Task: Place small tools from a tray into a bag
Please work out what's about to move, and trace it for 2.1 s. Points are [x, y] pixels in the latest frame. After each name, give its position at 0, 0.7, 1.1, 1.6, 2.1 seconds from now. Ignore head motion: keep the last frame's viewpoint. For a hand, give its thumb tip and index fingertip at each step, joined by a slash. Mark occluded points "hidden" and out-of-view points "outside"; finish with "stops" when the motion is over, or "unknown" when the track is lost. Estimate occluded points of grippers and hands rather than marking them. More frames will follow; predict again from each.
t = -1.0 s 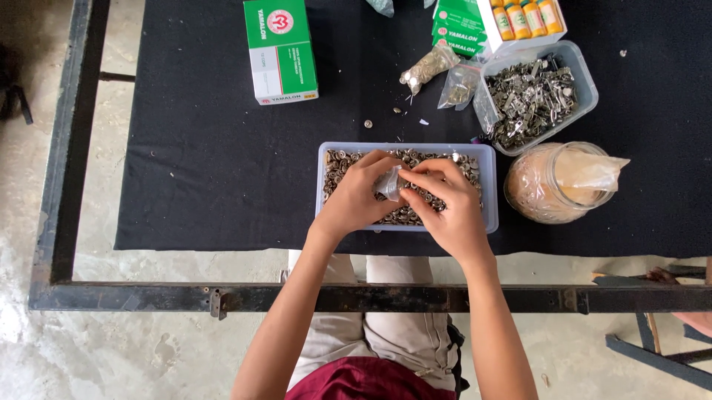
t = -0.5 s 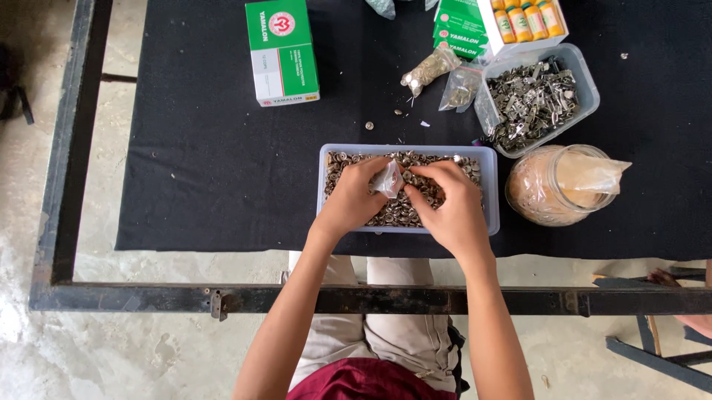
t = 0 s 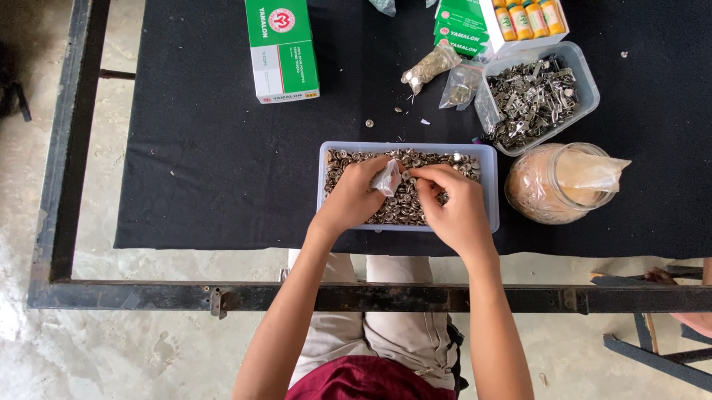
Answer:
left hand: [387, 186]/[401, 174] [404, 188]/[394, 188] [394, 175]/[393, 183] [402, 189]/[399, 179] [395, 183]/[394, 187]
right hand: [418, 182]/[409, 173] [404, 198]/[409, 177] [415, 190]/[410, 175] [417, 197]/[411, 169] [416, 188]/[416, 176]

